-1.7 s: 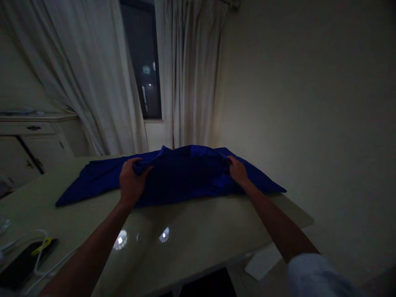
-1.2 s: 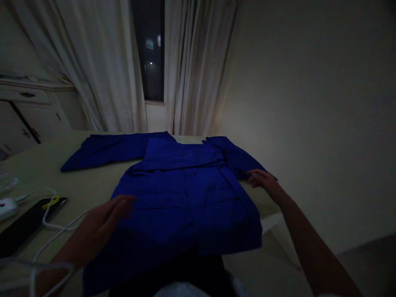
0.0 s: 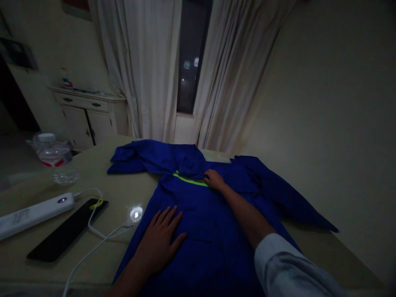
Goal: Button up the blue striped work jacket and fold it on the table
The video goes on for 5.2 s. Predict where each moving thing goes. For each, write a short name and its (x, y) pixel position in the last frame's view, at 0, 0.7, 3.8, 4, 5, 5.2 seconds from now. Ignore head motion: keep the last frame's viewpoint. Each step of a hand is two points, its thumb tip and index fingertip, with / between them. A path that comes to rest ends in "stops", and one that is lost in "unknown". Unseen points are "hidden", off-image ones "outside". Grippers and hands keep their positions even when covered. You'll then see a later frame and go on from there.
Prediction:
blue work jacket with neon stripes: (198, 216) (210, 226) (210, 219) (212, 220) (206, 215) (204, 213)
left hand: (183, 234)/(183, 213) (182, 238)/(182, 216) (192, 168)/(200, 169) (189, 182)/(201, 179) unknown
right hand: (202, 177)/(201, 172) (264, 172)/(263, 176) (228, 175)/(227, 174) (236, 175)/(237, 175) (224, 180)/(225, 175) (221, 182)/(222, 176)

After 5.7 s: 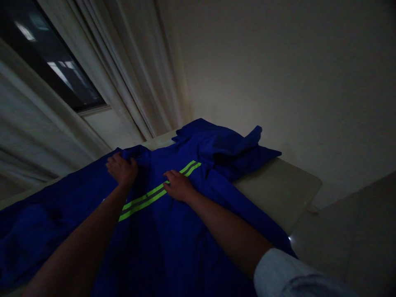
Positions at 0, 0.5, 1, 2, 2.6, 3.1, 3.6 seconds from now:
blue work jacket with neon stripes: (173, 224) (169, 226) (169, 230) (163, 238) (162, 241) (161, 234) (170, 224)
left hand: (132, 158)/(119, 155) (129, 161)/(128, 159) (153, 166)/(150, 164) (120, 178)/(109, 181) (121, 185)/(119, 185) (147, 185)/(147, 175) (158, 188)/(155, 177)
right hand: (164, 184)/(163, 177) (164, 184)/(163, 177) (166, 182)/(164, 175) (164, 185)/(158, 162) (161, 186)/(161, 183) (180, 161)/(183, 151) unknown

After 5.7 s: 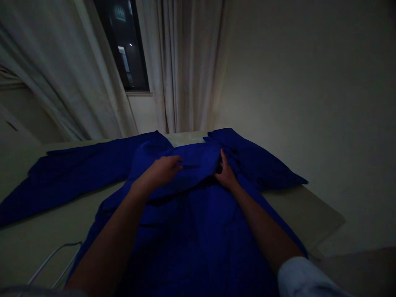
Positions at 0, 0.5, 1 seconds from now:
left hand: (179, 168)/(183, 166) (158, 158)/(147, 152) (166, 163)/(161, 154)
right hand: (209, 171)/(219, 150) (219, 160)/(223, 151) (212, 168)/(211, 156)

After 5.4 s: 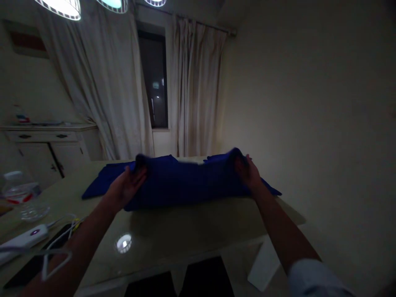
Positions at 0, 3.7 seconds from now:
blue work jacket with neon stripes: (189, 181) (225, 167)
right hand: (246, 157)/(235, 162) (188, 186)/(189, 181)

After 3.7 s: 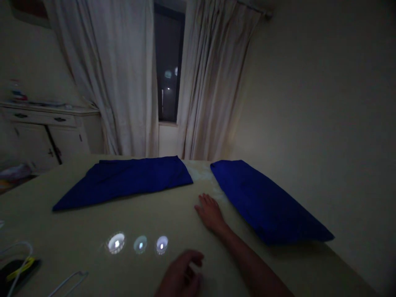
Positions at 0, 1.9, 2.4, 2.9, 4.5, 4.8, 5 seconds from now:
blue work jacket with neon stripes: (127, 180) (204, 256) (194, 259) (178, 263) (187, 242) (184, 234) (187, 235)
right hand: (197, 204)/(198, 195) (350, 234)/(318, 218) (223, 203)/(224, 199) (181, 129)/(180, 121) (216, 181)/(221, 179) (203, 171)/(208, 163) (209, 160)/(209, 154)

